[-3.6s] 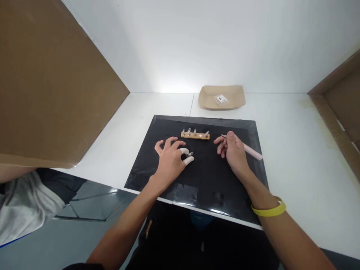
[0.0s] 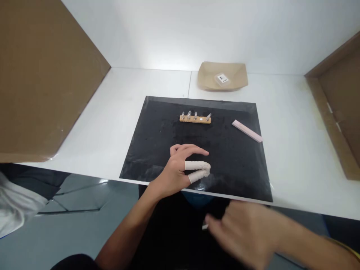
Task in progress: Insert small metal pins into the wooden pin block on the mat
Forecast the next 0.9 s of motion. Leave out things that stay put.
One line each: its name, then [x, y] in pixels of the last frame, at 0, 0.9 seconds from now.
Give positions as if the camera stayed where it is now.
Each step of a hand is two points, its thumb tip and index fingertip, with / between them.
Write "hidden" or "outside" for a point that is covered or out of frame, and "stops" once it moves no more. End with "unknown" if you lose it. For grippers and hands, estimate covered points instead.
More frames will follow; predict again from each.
thin white stick: [205, 227] [221, 163]
small metal pin with clear tip: [209, 170] [203, 163]
left hand: [208, 170]/[210, 170] [204, 163]/[206, 164]

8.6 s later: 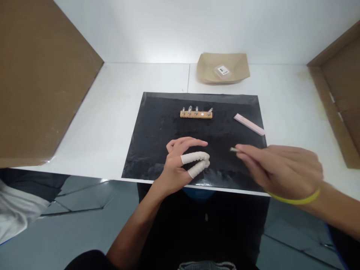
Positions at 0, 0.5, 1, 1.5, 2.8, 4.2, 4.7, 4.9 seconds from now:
thin white stick: [223, 160] [224, 152] [203, 217] [195, 181] [198, 179] stops
small metal pin with clear tip: [208, 160] [206, 159] [209, 152] [203, 115] stops
left hand: [207, 163]/[207, 163] [205, 161]/[206, 161] [207, 150]/[208, 151] [198, 118]/[199, 118] [198, 117]/[199, 114] [203, 120]/[204, 115] [200, 119]/[204, 111] [203, 118]/[202, 111]

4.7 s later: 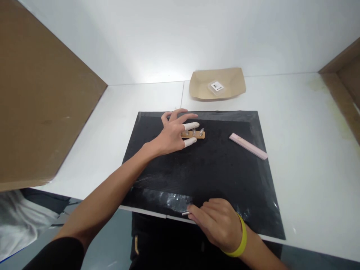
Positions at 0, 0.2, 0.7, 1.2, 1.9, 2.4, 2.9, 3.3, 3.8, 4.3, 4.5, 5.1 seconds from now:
thin white stick: [186, 214] [186, 214] [185, 214] [186, 212] [186, 214] [186, 214] [187, 211] [190, 208] [194, 199] [196, 194] [198, 188] [197, 189]
small metal pin with clear tip: [201, 132] [201, 132] [201, 132] [201, 132] [201, 131] [202, 134] [191, 145] [181, 155] [167, 168] stops
left hand: [194, 138]/[198, 129] [196, 137]/[196, 129] [195, 142]/[202, 127] [200, 137]/[203, 131] [201, 138]/[200, 133] [190, 132]/[198, 136] [190, 143]/[195, 145] [161, 167]/[165, 166] [165, 181]/[163, 158] [164, 177]/[162, 164] [164, 174]/[162, 164] [173, 158]/[172, 152]
right hand: [193, 214]/[190, 209] [193, 213]/[190, 210] [193, 213]/[191, 211] [193, 213]/[192, 212] [193, 214]/[193, 214] [193, 215]/[192, 213] [193, 212]/[191, 209] [195, 209]/[191, 206] [199, 203]/[194, 197] [200, 198]/[199, 196] [200, 193]/[200, 188] [201, 194]/[199, 187]

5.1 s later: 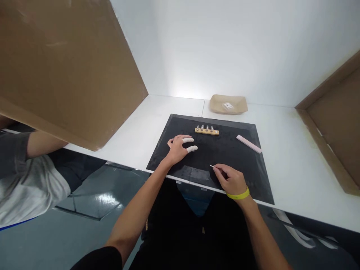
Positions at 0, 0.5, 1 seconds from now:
left hand: [195, 145]/[194, 142] [191, 159]/[191, 147] [194, 154]/[195, 151]

